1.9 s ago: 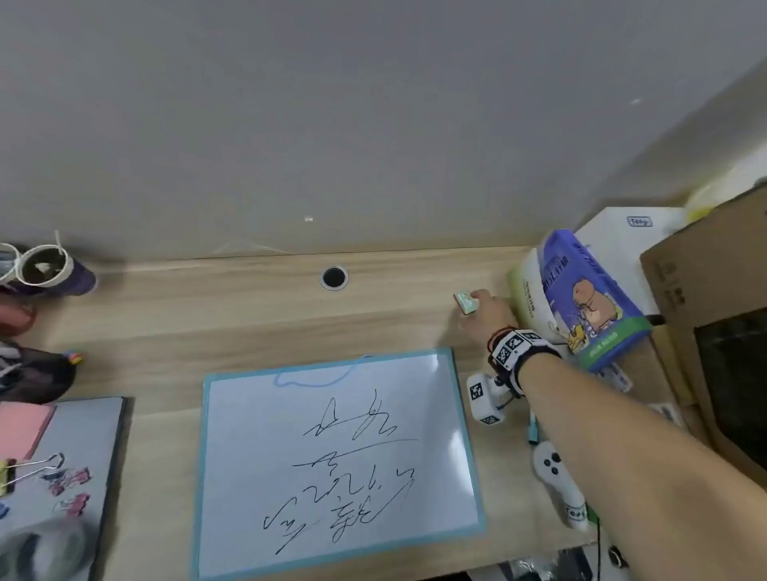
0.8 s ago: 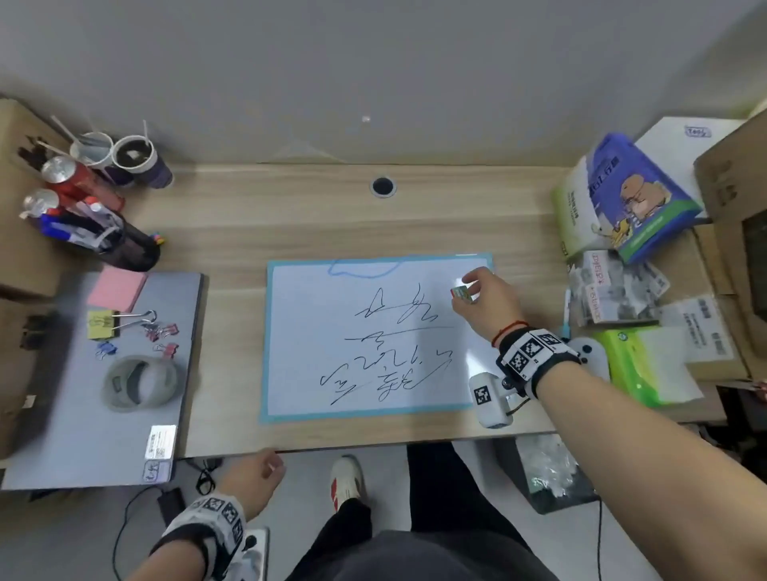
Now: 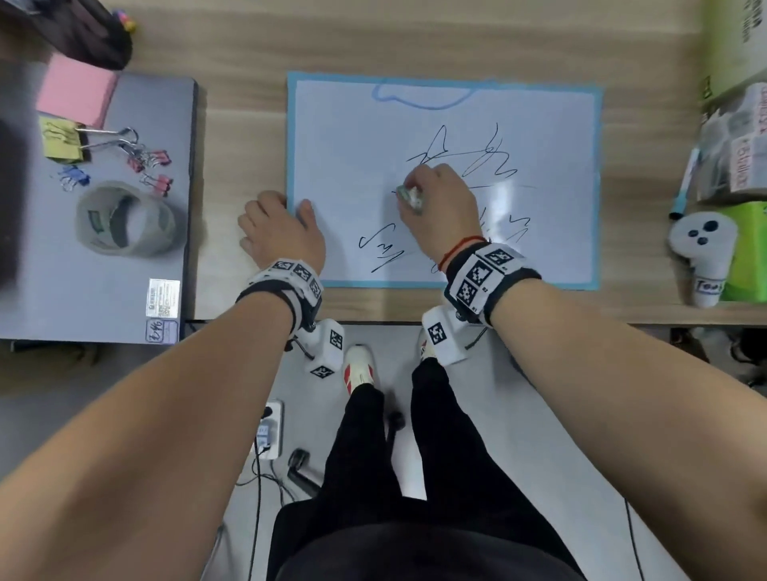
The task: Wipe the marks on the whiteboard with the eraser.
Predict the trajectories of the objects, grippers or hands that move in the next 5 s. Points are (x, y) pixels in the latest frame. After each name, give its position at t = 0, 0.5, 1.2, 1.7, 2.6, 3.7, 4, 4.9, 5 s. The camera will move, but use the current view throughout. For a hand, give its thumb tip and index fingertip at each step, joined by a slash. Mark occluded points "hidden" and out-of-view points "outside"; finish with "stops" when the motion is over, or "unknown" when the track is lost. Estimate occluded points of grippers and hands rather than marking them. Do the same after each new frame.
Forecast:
small green eraser: (407, 196) (426, 210) (446, 233) (511, 226) (530, 198) (419, 194) (394, 224) (431, 176) (402, 191)
left hand: (301, 202)/(280, 205) (295, 205)/(280, 207) (304, 211)/(294, 213) stops
right hand: (403, 199)/(410, 192) (423, 221)/(425, 223) (446, 249)/(449, 251) (504, 233)/(504, 238) (523, 205)/(523, 212) (421, 207)/(423, 211) (395, 238)/(397, 241) (437, 192)/(436, 194) (410, 212)/(409, 214)

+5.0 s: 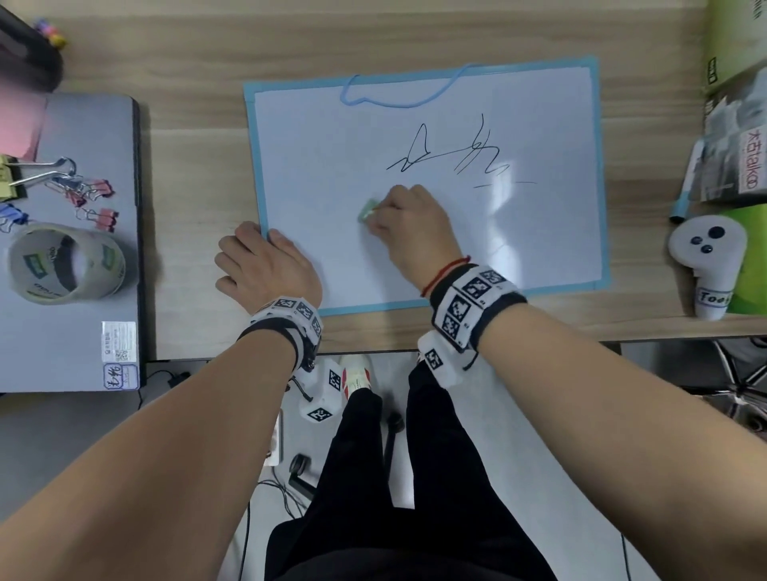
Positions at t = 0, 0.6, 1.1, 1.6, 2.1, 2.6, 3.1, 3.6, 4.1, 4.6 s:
small green eraser: (370, 210) (422, 153) (387, 147) (438, 144) (499, 95) (453, 168) (476, 191) (451, 207) (427, 192) (394, 129)
right hand: (381, 232)/(380, 235) (432, 170)/(431, 177) (405, 165)/(403, 175) (444, 161)/(446, 172) (507, 107)/(503, 121) (460, 184)/(461, 193) (479, 207)/(482, 216) (459, 225)/(461, 228) (436, 212)/(437, 215) (414, 154)/(405, 157)

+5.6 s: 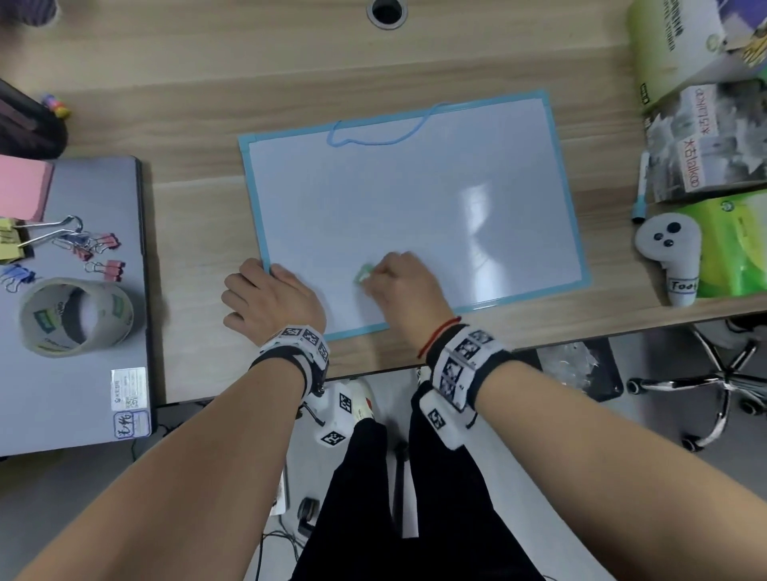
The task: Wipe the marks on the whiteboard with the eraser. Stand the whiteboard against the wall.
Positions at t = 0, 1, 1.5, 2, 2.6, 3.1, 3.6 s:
small green eraser: (364, 274) (579, 182) (585, 130) outside outside outside (609, 18)
blue-framed whiteboard: (412, 216) (411, 215) (417, 202) outside outside outside outside
left hand: (270, 274)/(259, 275) (283, 229)/(245, 246) (289, 170)/(249, 222) outside outside outside (384, 174)/(336, 140)
right hand: (377, 289)/(380, 290) (575, 182)/(569, 208) (587, 129)/(575, 148) outside outside outside (609, 14)/(616, 15)

